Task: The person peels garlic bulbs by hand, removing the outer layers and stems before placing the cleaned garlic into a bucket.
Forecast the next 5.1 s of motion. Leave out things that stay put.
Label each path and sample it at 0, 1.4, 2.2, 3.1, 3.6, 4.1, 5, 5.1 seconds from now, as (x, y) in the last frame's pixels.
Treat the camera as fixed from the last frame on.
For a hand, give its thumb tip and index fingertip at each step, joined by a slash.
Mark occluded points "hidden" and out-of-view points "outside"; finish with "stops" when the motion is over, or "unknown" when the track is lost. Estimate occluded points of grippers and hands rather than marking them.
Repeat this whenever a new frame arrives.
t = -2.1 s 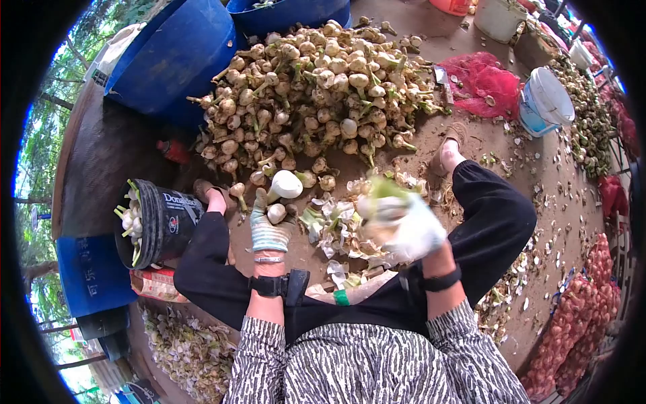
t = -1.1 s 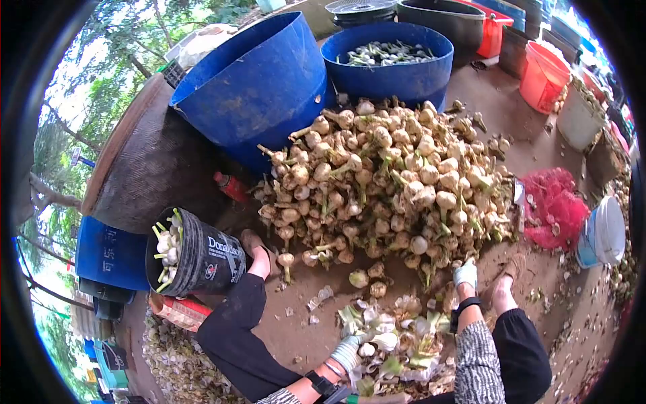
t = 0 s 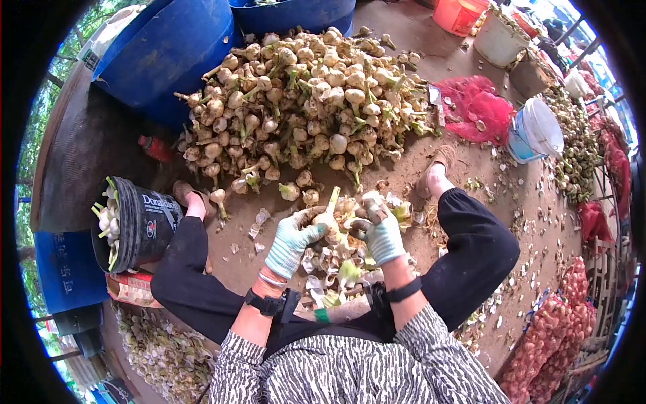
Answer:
garlic bulb with long stem: (325, 221) (314, 249) (312, 242) (306, 232) (305, 235) (296, 228) (228, 131) (147, 31)
left hand: (325, 226)/(326, 214) (315, 254)/(316, 244) (313, 244)/(308, 237) (306, 226)/(312, 224) (308, 223)/(306, 225) (280, 213)/(290, 214) (211, 118)/(225, 119) (122, 50)/(151, 39)
right hand: (372, 202)/(364, 203) (323, 243)/(319, 236) (327, 247)/(324, 239) (313, 244)/(319, 234) (317, 241)/(315, 235) (338, 260)/(337, 255) (385, 185)/(390, 182) (379, 193)/(382, 189)

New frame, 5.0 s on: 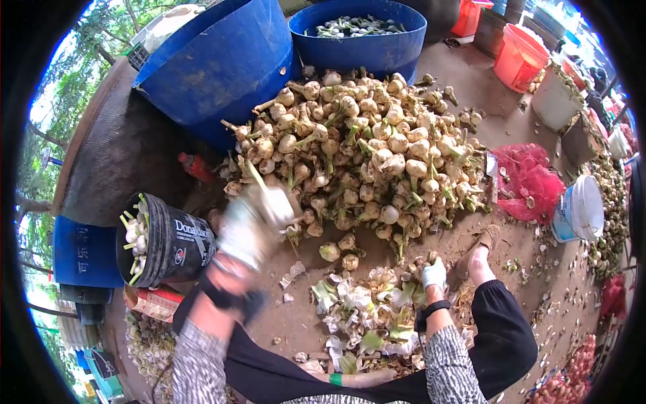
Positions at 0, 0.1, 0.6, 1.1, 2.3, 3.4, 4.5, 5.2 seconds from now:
garlic bulb with long stem: (276, 205) (180, 69) hidden hidden hidden hidden hidden hidden
small garlic bulb with green stem: (419, 267) (412, 274) (361, 304) (351, 332) (337, 329) (330, 315) (334, 307) (338, 312)
left hand: (258, 187)/(274, 188) (147, 91)/(186, 80) (365, 320)/(361, 291) (362, 345)/(356, 322) (327, 327)/(339, 323) (330, 300)/(337, 302) (329, 290)/(341, 291) (335, 295)/(345, 298)
right hand: (427, 264)/(432, 260) (419, 271)/(423, 267) (386, 299)/(380, 287) (362, 327)/(360, 321) (356, 328)/(351, 321) (367, 323)/(364, 320) (344, 314)/(346, 303) (388, 265)/(398, 261)

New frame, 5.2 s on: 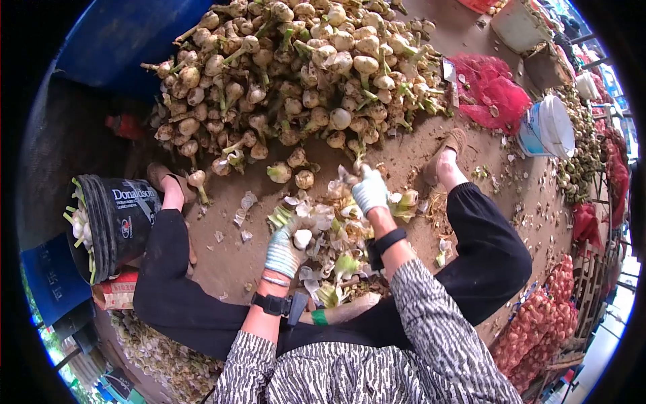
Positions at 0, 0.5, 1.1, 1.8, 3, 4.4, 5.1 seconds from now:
small garlic bulb with green stem: (302, 238) (293, 215) (303, 249) (297, 298) (272, 279) (286, 270) (289, 258)
large garlic bulb with thick stem: (354, 146) (348, 159) (320, 234) (307, 266) (299, 270) (305, 249) (313, 253)
left hand: (294, 220)/(306, 220) (309, 208)/(305, 197) (335, 248)/(326, 230) (293, 268)/(312, 267) (288, 272)/(294, 248) (304, 262)/(294, 235) (308, 247)/(305, 243)
right hand: (348, 175)/(359, 169) (349, 164)/(346, 159) (338, 225)/(330, 218) (331, 255)/(327, 251) (342, 270)/(333, 257) (337, 252)/(333, 241) (347, 241)/(347, 229)

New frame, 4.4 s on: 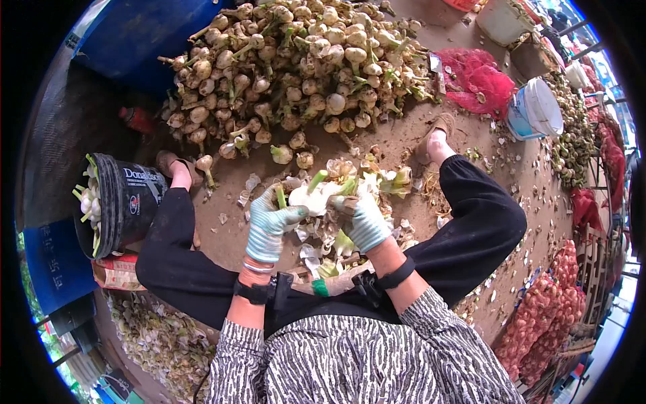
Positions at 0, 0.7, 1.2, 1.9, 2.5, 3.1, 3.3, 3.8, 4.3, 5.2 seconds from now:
small garlic bulb with green stem: (286, 215) (289, 208) hidden hidden (273, 218) (279, 220) (279, 219) (276, 220) (268, 202) hidden
large garlic bulb with thick stem: (304, 199) (312, 205) (315, 212) (306, 209) (277, 193) (284, 192) (288, 189) (285, 198) (284, 182) hidden
garlic bulb with pale green stem: (347, 124) (347, 124) (347, 124) (347, 124) (347, 124) (347, 124) (347, 124) (347, 124) (347, 125) (319, 186)
left hand: (303, 205)/(294, 184) (307, 197)/(304, 195) (309, 207)/(307, 205) (309, 213)/(308, 203) (258, 193)/(274, 186) (264, 194)/(278, 190) (267, 191)/(277, 187) (264, 200)/(271, 198) (266, 177)/(273, 172) (336, 204)/(319, 172)
right hand: (334, 201)/(330, 194) (344, 198)/(343, 187) (334, 211)/(336, 201) (328, 207)/(334, 198) (345, 222)/(343, 201) (334, 204)/(330, 199) (345, 208)/(344, 184) (367, 171)/(366, 164) (352, 129)/(350, 126) (331, 173)/(327, 176)

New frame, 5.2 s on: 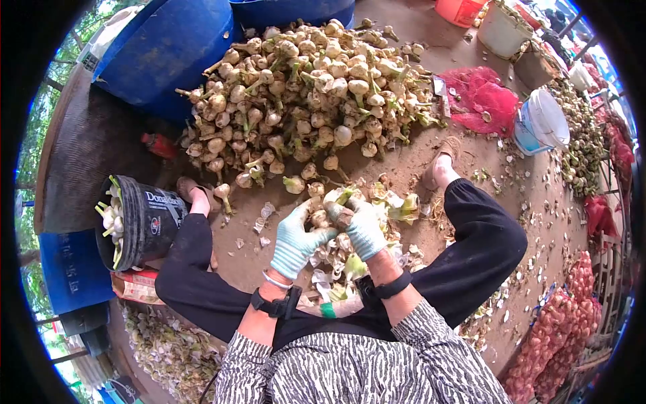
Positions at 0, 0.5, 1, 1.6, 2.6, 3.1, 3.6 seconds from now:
garlic bulb with pale green stem: (321, 217) (321, 251) (345, 256) (338, 261) (314, 238) (312, 241) (284, 217)
left hand: (336, 233)/(322, 204) (335, 261)/(323, 235) (337, 257)/(341, 251) (346, 265)/(336, 248) (316, 230)/(315, 224) (296, 226)/(309, 224) (271, 204)/(285, 203)
right hand: (332, 205)/(330, 207) (330, 240)/(329, 235) (346, 244)/(338, 237) (343, 251)/(332, 243) (328, 244)/(324, 240) (342, 238)/(336, 235) (357, 254)/(361, 238)

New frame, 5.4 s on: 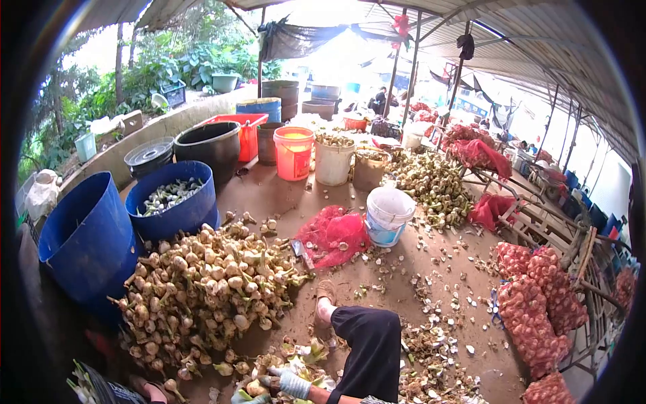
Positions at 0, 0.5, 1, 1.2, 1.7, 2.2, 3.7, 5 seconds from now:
round garlic bulb with green stem: (256, 387) (256, 386) (255, 386) (255, 386) (251, 379) (246, 382) (229, 387) hidden
left hand: (268, 395)/(256, 381) (266, 398)/(256, 383) (260, 397)/(250, 385) (260, 395)/(249, 388) (251, 390)/(235, 377) (246, 386)/(236, 373) (211, 385)/(217, 381) (169, 334)/(177, 335)
right hand: (266, 379)/(260, 378) (266, 380)/(262, 380) (264, 378)/(267, 384) (264, 374)/(263, 380) (261, 374)/(260, 380) (257, 377)/(254, 377) (281, 370)/(274, 368) (226, 354)/(235, 350)

